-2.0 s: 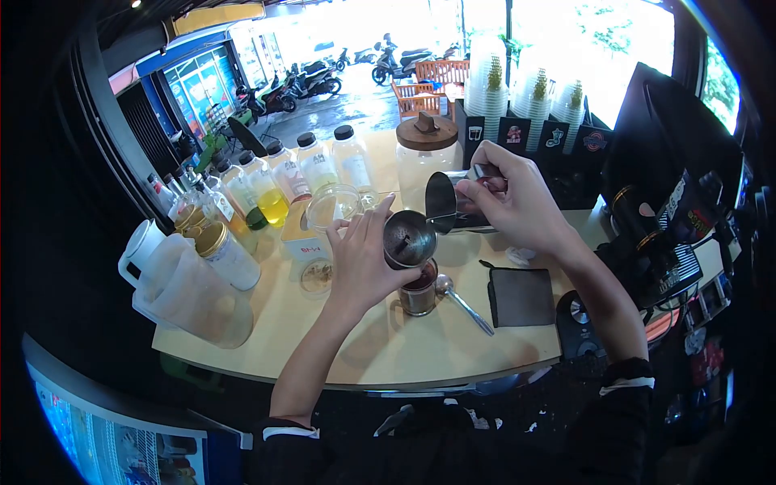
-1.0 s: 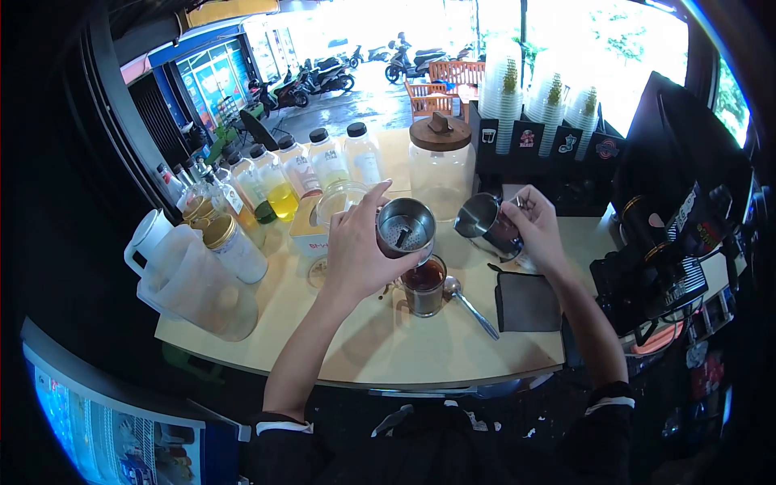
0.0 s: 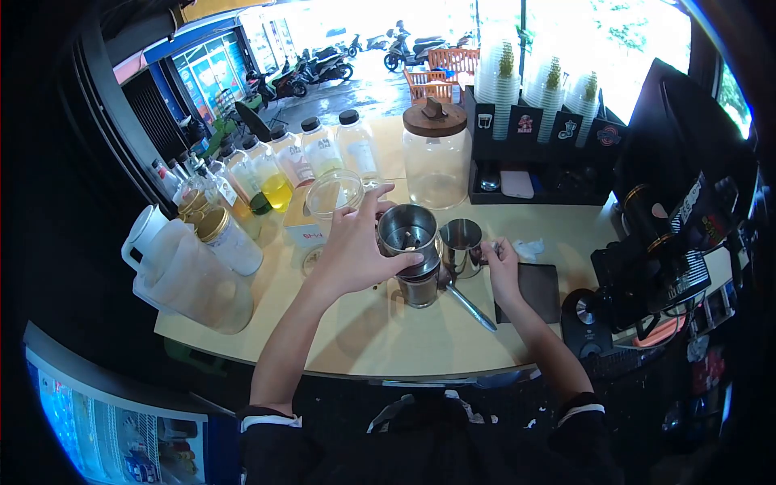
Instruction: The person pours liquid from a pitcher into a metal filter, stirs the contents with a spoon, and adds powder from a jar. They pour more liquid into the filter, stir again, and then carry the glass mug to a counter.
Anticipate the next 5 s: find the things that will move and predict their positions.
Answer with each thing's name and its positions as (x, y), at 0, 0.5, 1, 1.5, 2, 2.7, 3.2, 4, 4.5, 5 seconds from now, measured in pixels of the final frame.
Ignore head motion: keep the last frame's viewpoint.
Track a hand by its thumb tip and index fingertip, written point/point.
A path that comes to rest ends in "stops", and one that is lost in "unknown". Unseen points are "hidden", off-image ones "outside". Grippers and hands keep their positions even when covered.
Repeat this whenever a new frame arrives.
metal coffee filter: (407, 238) (415, 244) (415, 250) (417, 261) stops
clear jar of brown powder: (336, 200) (336, 200) (336, 200) (336, 200) (339, 228) (338, 243) (343, 246) (345, 247) (339, 245) (334, 243)
left hand: (414, 257)/(390, 183) (419, 268)/(403, 193) (417, 278)/(406, 195) (328, 239)/(279, 205) (368, 263)/(333, 220) (360, 273)/(322, 222) (361, 275)/(324, 223) (361, 275)/(322, 226) (359, 270)/(320, 223) (357, 268)/(317, 223)
right hand: (483, 237)/(487, 245) (485, 242)/(489, 252) (484, 247)/(489, 256) (488, 228)/(501, 213) (325, 215)/(323, 208) (359, 260)/(349, 248) (363, 263)/(356, 252) (360, 271)/(351, 257) (351, 249)/(357, 249) (348, 250)/(347, 246)

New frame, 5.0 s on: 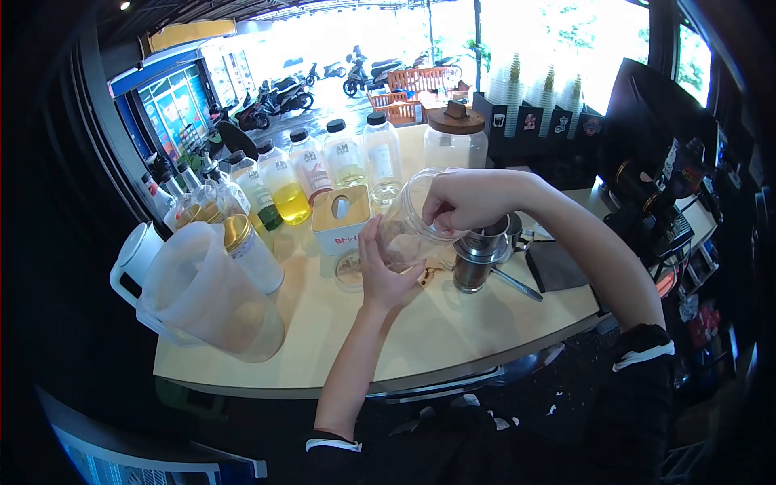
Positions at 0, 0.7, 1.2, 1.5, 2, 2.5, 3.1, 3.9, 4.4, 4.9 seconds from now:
clear jar of brown powder: (417, 222) (418, 219) (408, 212) (404, 212) (396, 212) (396, 214) (395, 215) (403, 213) (399, 216) (388, 209)
white plastic spoon: hidden (431, 218) (436, 193) (452, 186) (509, 203) (509, 203) (509, 209) (499, 187) hidden hidden
left hand: (420, 256)/(379, 212) (419, 255)/(377, 211) (412, 250)/(365, 211) (413, 251)/(366, 212) (410, 251)/(364, 215) (409, 252)/(364, 216) (412, 253)/(362, 217) (413, 253)/(368, 214) (418, 253)/(365, 216) (413, 243)/(362, 219)
right hand: (444, 222)/(434, 223) (448, 213)/(435, 213) (465, 190)/(450, 190) (494, 185)/(479, 185) (540, 207)/(532, 206) (540, 209)/(532, 204) (545, 219)/(536, 212) (530, 201)/(528, 194) (425, 187)/(433, 173) (512, 198)/(513, 192)

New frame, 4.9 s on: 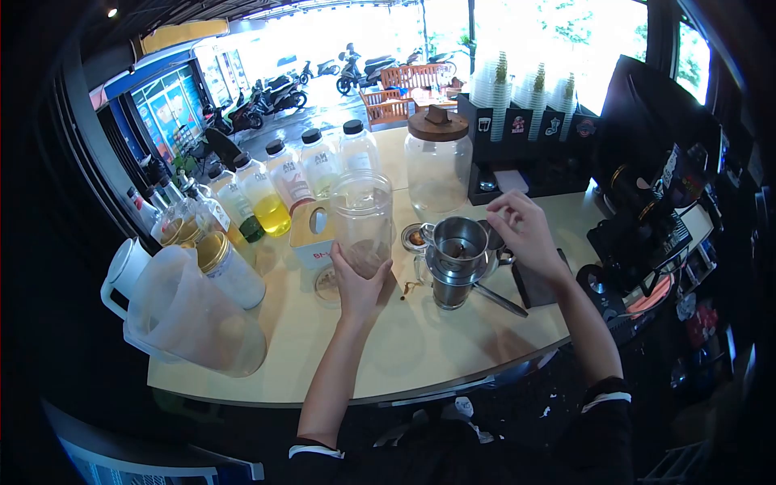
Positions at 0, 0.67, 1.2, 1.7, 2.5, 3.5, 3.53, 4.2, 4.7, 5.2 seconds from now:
steel pitcher: (491, 245) (492, 244) (510, 239) (520, 196) (503, 192) (509, 177) (509, 177) (504, 175) (513, 179) (493, 183)
clear jar of brown powder: (363, 226) (375, 224) (392, 210) stops
left hand: (390, 260)/(337, 235) (400, 259)/(350, 233) (424, 278)/(381, 241) (453, 275)/(425, 250) stops
right hand: (492, 215)/(494, 208) (508, 244)/(508, 250) (530, 219)/(529, 230) (533, 167)/(540, 172) (499, 177)/(512, 173) (502, 160)/(518, 158) (503, 160)/(518, 158) (497, 158)/(512, 156) (508, 161)/(522, 158) (481, 169)/(498, 165)

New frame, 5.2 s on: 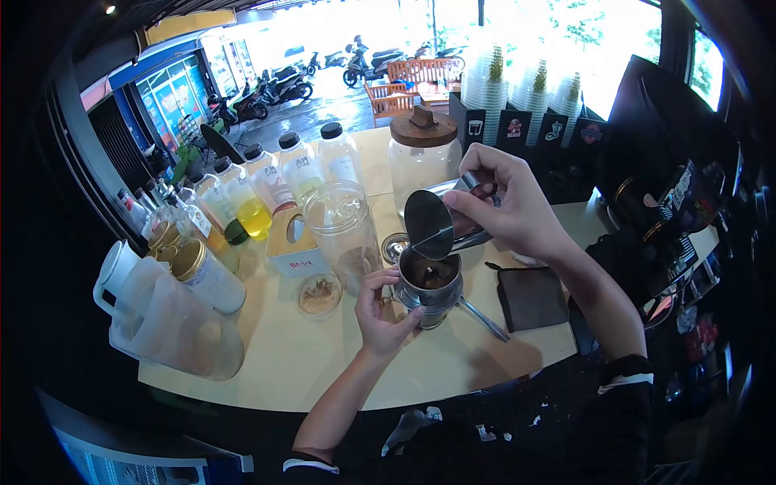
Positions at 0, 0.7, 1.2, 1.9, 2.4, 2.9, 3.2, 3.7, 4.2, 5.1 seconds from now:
steel pitcher: (446, 221) (464, 215) (486, 221) (483, 227) (510, 244) (487, 264) stops
metal coffee filter: (429, 275) (429, 275) (429, 275) (429, 275) (426, 273) (425, 268) (424, 262) stops
metal spoon: (484, 319) (484, 319) (484, 319) (484, 319) (484, 319) (484, 319) (484, 319) (477, 312) (500, 298) (452, 271)
left hand: (423, 303)/(396, 276) (424, 304)/(395, 276) (423, 303)/(396, 276) (423, 303)/(395, 275) (443, 296)/(391, 244) (443, 287)/(393, 228) (444, 281)/(391, 218) (439, 277)/(397, 205) (436, 285)/(400, 212) (432, 295)/(407, 214)
right hand: (447, 192)/(470, 187) (465, 190)/(485, 185) (490, 191)/(510, 187) (484, 198)/(503, 194) (517, 208)/(526, 213) (500, 237)/(509, 245) (504, 244)/(508, 253) (488, 321)/(494, 310) (518, 312)/(519, 312) (499, 288)/(478, 255)

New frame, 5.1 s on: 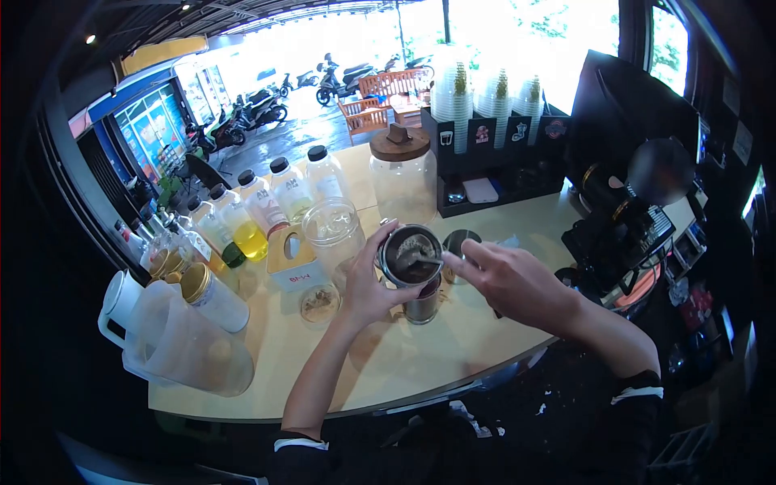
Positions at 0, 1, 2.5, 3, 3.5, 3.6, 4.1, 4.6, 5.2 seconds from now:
metal spoon: (435, 261) (442, 249) (455, 259) (458, 265) (460, 262) (459, 275) stops
left hand: (422, 287)/(393, 220) (427, 288)/(398, 215) (428, 285)/(407, 218) stops
right hand: (477, 271)/(455, 246) (470, 256)/(459, 242) (480, 286)/(471, 267) (478, 299)/(475, 281) (489, 295)/(473, 274) (490, 303)/(469, 285) (487, 299)/(472, 288) stops

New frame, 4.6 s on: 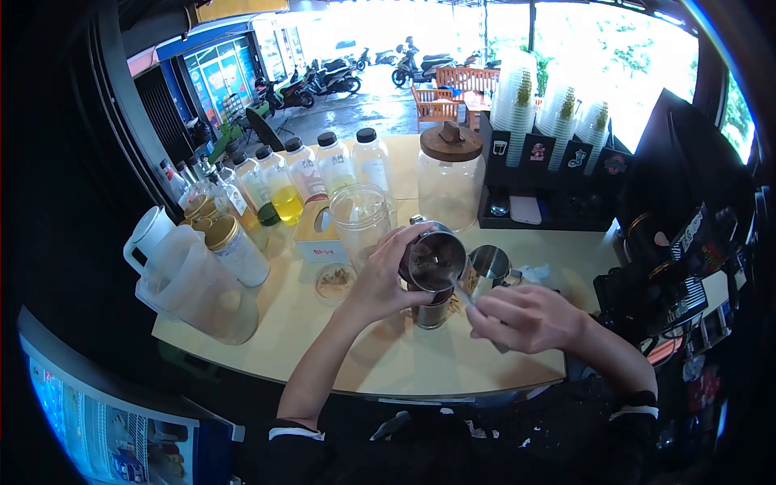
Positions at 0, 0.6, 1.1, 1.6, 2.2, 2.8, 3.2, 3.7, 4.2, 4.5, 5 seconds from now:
metal spoon: (461, 292) (459, 295) (459, 299) (466, 267) (471, 269) (467, 269) (473, 259) (496, 305) (469, 320) stops
left hand: (435, 293)/(430, 222) (435, 296)/(431, 224) (437, 298)/(434, 226) (442, 292)/(437, 211) (446, 297)/(454, 217) (441, 298)/(437, 216) (431, 292)/(417, 209) (432, 285)/(400, 204) (434, 288)/(394, 207) stops
right hand: (483, 331)/(471, 313) (482, 329)/(473, 308) (481, 326)/(475, 311) (482, 305)/(475, 284) (479, 297)/(480, 283) (480, 301)/(478, 283) (490, 287)/(489, 271) (518, 323)/(509, 311) (474, 354)/(470, 328) (509, 289)/(513, 275) (507, 266)/(506, 276)

